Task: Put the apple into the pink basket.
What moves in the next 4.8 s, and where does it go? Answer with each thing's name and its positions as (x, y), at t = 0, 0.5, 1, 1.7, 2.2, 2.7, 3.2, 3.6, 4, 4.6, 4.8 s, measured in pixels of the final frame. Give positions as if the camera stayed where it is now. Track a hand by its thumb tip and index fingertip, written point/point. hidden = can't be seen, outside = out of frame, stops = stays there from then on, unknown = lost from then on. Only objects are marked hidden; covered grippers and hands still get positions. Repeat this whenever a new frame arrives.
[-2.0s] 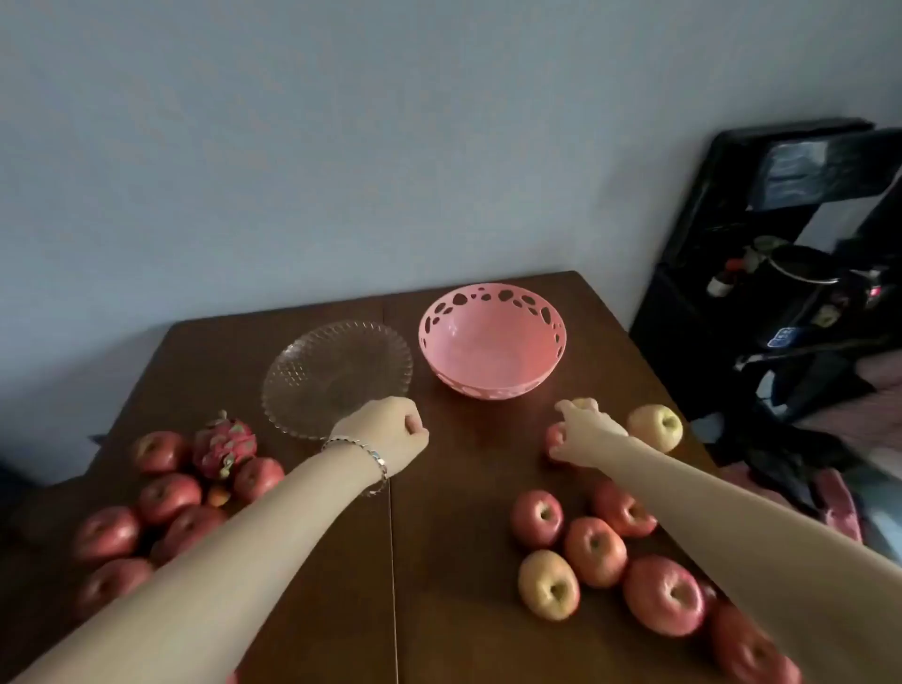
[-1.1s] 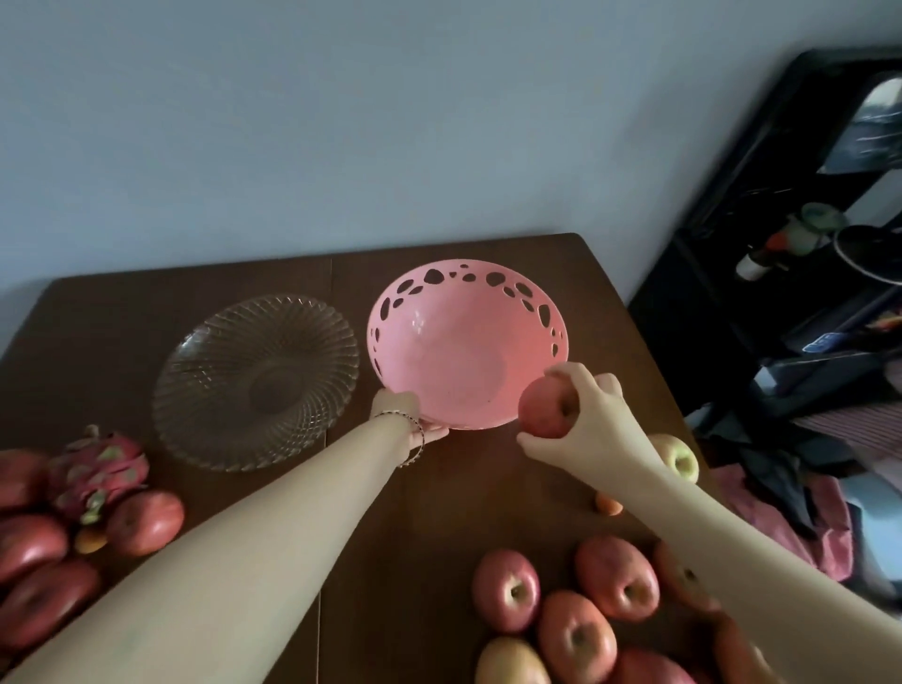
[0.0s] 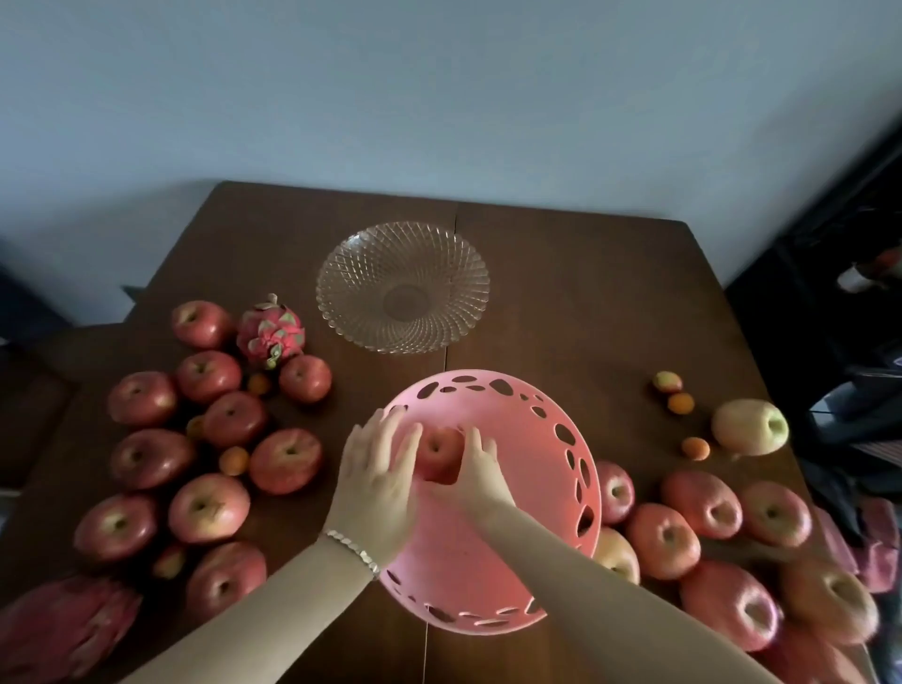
dark red apple: (610, 491) (612, 490) (605, 411) (502, 457) stops
small yellow apple: (613, 558) (613, 558) (613, 558) (613, 558) (607, 566) (535, 520) (448, 529) (445, 526) stops
orange-red apple: (662, 540) (662, 540) (662, 540) (662, 540) (662, 540) (662, 540) (655, 545) (613, 499) (530, 553) (505, 525) (501, 525)
left hand: (401, 493)/(412, 434) (468, 471)/(466, 418) (465, 473)/(448, 418) (462, 476)/(502, 442) (470, 478)/(500, 427) (586, 555)/(564, 485) (479, 534)/(430, 493) (470, 545)/(425, 491) (467, 537)/(419, 444) stops
right hand: (414, 482)/(454, 433) (604, 499)/(612, 445) (582, 446)/(601, 370) (539, 451)/(536, 384) (610, 603)/(586, 510) (527, 602)/(533, 462) (667, 569)/(622, 494) (586, 541)/(611, 437) (525, 580)/(514, 493) (509, 481)/(496, 531) (483, 494)/(509, 514)

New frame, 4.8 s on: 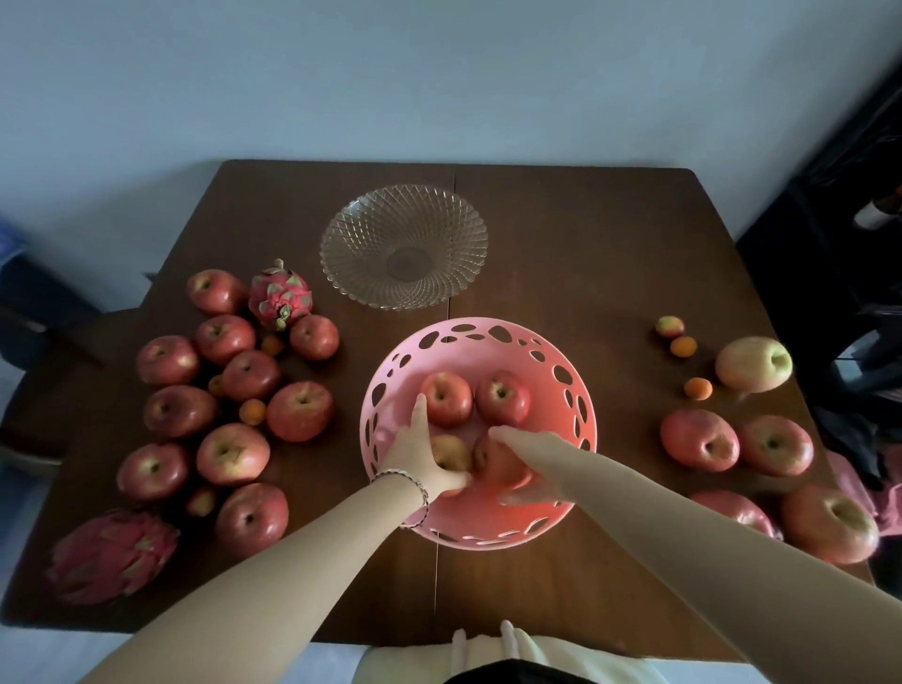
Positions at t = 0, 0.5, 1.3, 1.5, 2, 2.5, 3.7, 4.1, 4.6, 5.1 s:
small yellow apple: (450, 458) (448, 457) (445, 449) (445, 451) (442, 456) (438, 442) stops
red apple: (699, 440) (699, 440) (699, 440) (690, 434) (596, 407) (454, 503) (468, 495) (469, 492) (459, 498) (459, 498)
pinkish-red apple: (733, 515) (733, 515) (733, 515) (733, 515) (733, 515) (733, 515) (590, 462) (531, 491) (412, 410) (415, 438)
left hand: (470, 477)/(418, 388) (468, 478)/(420, 387) (461, 472)/(428, 384) (462, 478)/(430, 401) (446, 488)/(431, 429) (416, 442)/(429, 426) (497, 521)/(482, 462) (492, 535)/(483, 461) (382, 382)/(388, 376) (446, 457)/(417, 408)
right hand: (485, 430)/(512, 452) (501, 443)/(526, 433) (599, 397)/(583, 357) (684, 460)/(679, 403) (570, 448)/(578, 367) (440, 539)/(428, 456) (560, 503)/(563, 412) (519, 540)/(498, 450) (387, 451)/(425, 376) (445, 491)/(449, 418)

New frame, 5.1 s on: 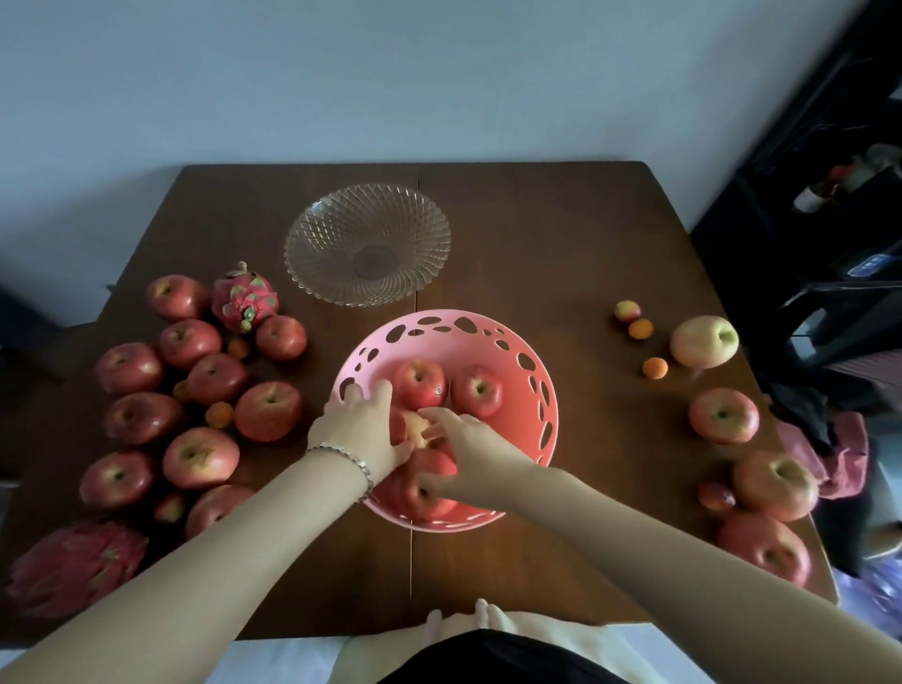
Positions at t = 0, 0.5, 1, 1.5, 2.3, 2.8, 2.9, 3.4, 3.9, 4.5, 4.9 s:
pinkish-red apple: (383, 427) (368, 430) (366, 433) (382, 431) (374, 437) stops
red apple: (764, 549) (764, 549) (740, 543) (426, 376) (382, 364) stops
red apple with green stem end: (723, 415) (723, 415) (723, 415) (723, 415) (723, 415) (723, 415) (723, 415) (723, 415) (734, 415) (579, 352) (392, 313)
large red-yellow apple: (774, 484) (774, 484) (774, 484) (774, 484) (774, 484) (774, 484) (774, 484) (774, 484) (788, 482) (681, 367) (453, 333)
left hand: (414, 444)/(384, 399) (430, 422)/(402, 403) (437, 430)/(409, 406) (415, 440)/(383, 381) (408, 387)/(385, 339) (406, 387)/(386, 335) (406, 385)/(384, 329) (616, 390)/(605, 367) (732, 442)/(758, 393) (610, 382)/(597, 308) (420, 340)/(394, 264)
right hand: (413, 476)/(416, 407) (711, 537)/(679, 475) (704, 565)/(694, 473) (403, 351)/(423, 340) (390, 351)/(386, 361) (471, 387)/(462, 379) (481, 392)/(473, 385) (716, 410)/(696, 386) (746, 473)/(758, 456) (644, 350)/(653, 339) (422, 345)/(456, 311)

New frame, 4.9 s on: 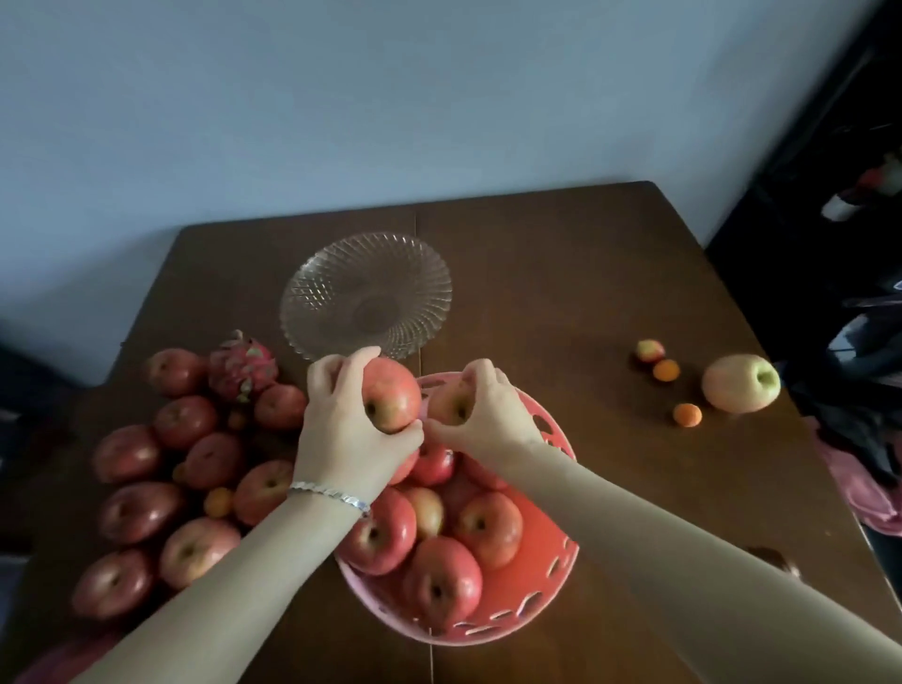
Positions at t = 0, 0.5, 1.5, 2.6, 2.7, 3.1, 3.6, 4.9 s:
red apple with green stem end: (386, 395) (367, 394) (521, 371) (496, 416) (497, 416) (517, 420) (514, 418) (507, 425)
yellow-green apple: (740, 384) (740, 384) (740, 384) (740, 384) (740, 384) (740, 384) (716, 377) (540, 503)
left hand: (418, 425)/(384, 343) (401, 419)/(348, 343) (457, 438)/(442, 362) (457, 422)/(461, 373) (469, 400)/(478, 369) (539, 433)/(496, 397) (534, 436)/(497, 389) (433, 493)/(440, 451)
right hand: (422, 423)/(458, 378) (418, 432)/(419, 378) (521, 350)/(520, 350) (483, 452)/(487, 387) (484, 457)/(487, 380) (653, 394)/(649, 337) (694, 395)/(705, 346) (484, 497)/(488, 432)

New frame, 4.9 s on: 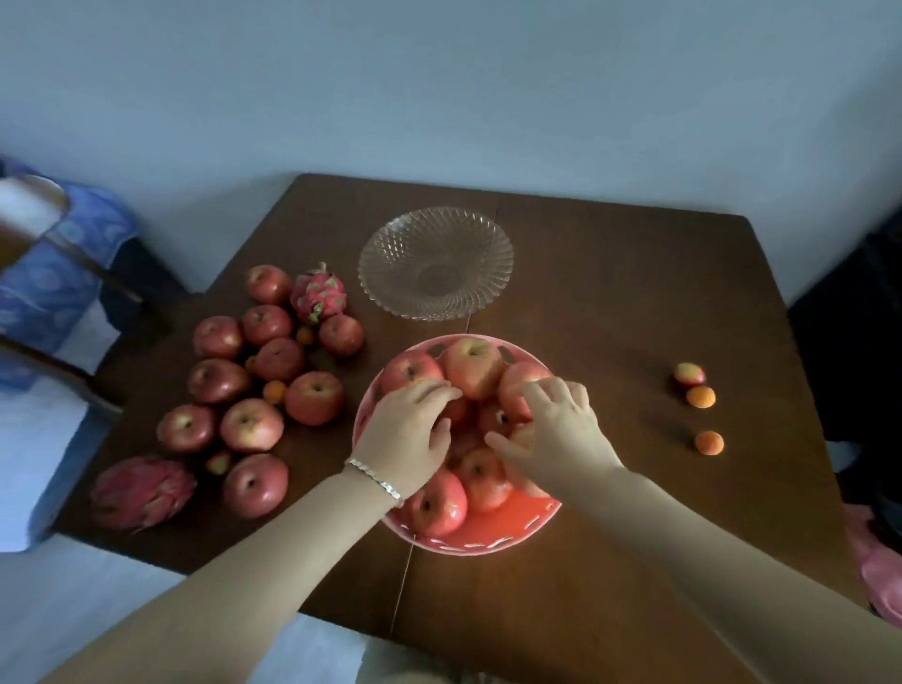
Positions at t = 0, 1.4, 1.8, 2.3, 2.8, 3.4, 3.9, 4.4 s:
large red apple: (314, 398) (532, 455) (499, 497) (501, 502) (499, 497) (500, 500) (499, 494) (491, 494)
left hand: (444, 420)/(460, 390) (448, 487)/(468, 445) (447, 531)/(453, 457) (446, 528)/(457, 456) (439, 530)/(459, 464) (430, 531)/(455, 461) unknown
right hand: (485, 433)/(504, 385) (477, 471)/(523, 409) (458, 523)/(493, 452) (465, 540)/(499, 460) (470, 547)/(485, 466) (466, 541)/(477, 455) (473, 535)/(481, 450) (454, 535)/(476, 455)

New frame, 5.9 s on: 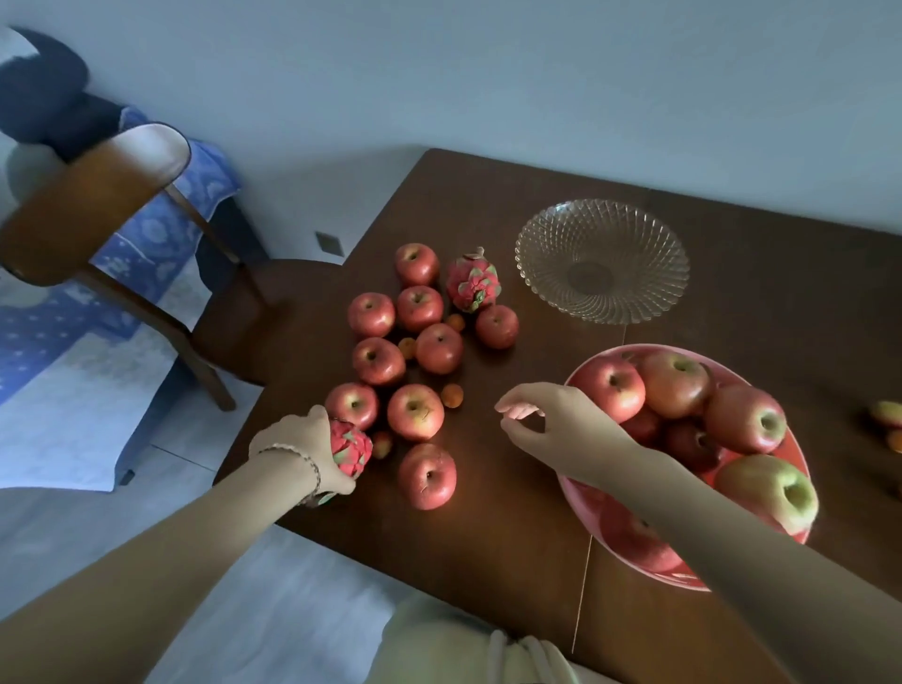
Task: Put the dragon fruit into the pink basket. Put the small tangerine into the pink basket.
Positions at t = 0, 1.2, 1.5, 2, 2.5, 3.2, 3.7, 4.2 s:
large dragon fruit: (333, 454) (686, 440) (672, 440) (679, 445) stops
small orange tangerine: (451, 395) (451, 395) (451, 395) (453, 394) (479, 384) (681, 386) stops
small yellow-red fruit: (381, 444) (381, 444) (381, 444) (385, 444) (386, 463) (633, 380) (649, 388) (657, 387)
left hand: (355, 488)/(317, 429) (614, 458)/(620, 414) (604, 450)/(617, 414) (383, 433)/(387, 425) (380, 446)/(382, 427) (645, 392)/(643, 363) (665, 380)/(660, 361) (628, 375)/(627, 340)
right hand: (503, 420)/(492, 408) (670, 487)/(673, 398) (670, 479)/(669, 402) (486, 424)/(452, 373) (466, 389)/(469, 372) (668, 392)/(667, 366) (741, 398)/(716, 385) (675, 346)/(647, 339)

